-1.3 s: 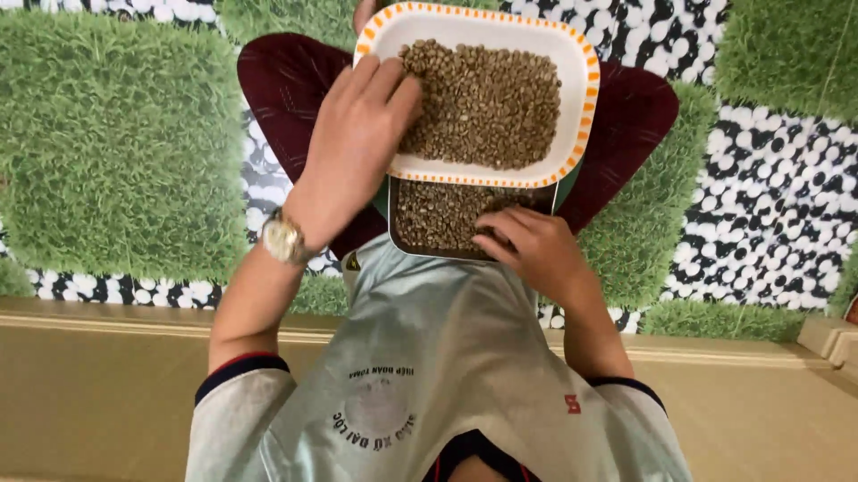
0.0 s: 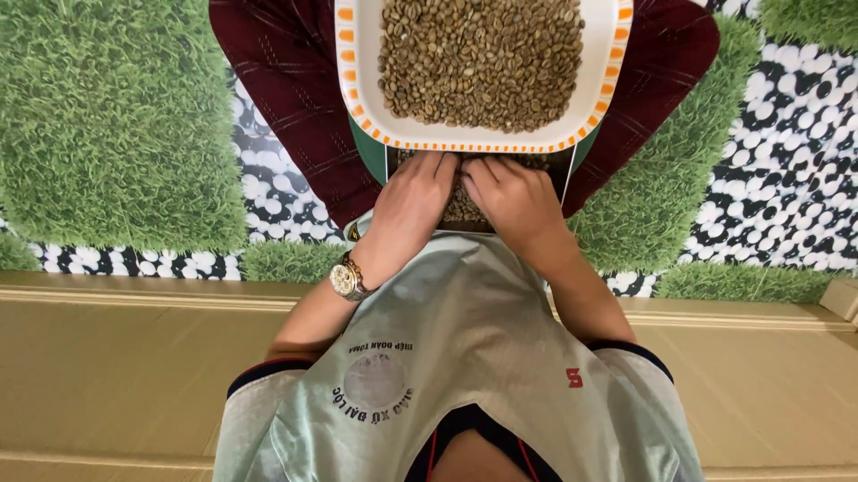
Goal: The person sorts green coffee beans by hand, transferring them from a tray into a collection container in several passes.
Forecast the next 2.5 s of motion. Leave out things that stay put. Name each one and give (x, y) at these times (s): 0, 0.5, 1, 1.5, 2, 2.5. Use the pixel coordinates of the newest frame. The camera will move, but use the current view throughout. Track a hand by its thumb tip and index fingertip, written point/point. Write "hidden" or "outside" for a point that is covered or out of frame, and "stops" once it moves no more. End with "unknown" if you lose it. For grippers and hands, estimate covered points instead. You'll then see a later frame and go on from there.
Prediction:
left hand: (444, 174)/(452, 156) (455, 169)/(464, 167) (453, 183)/(438, 184) (460, 187)/(461, 169) (452, 183)/(456, 177) (396, 63)/(389, 64)
right hand: (469, 173)/(475, 169) (529, 130)/(535, 132) (510, 196)/(515, 186) (485, 182)/(490, 179) (485, 183)/(487, 186) (495, 161)/(508, 146)

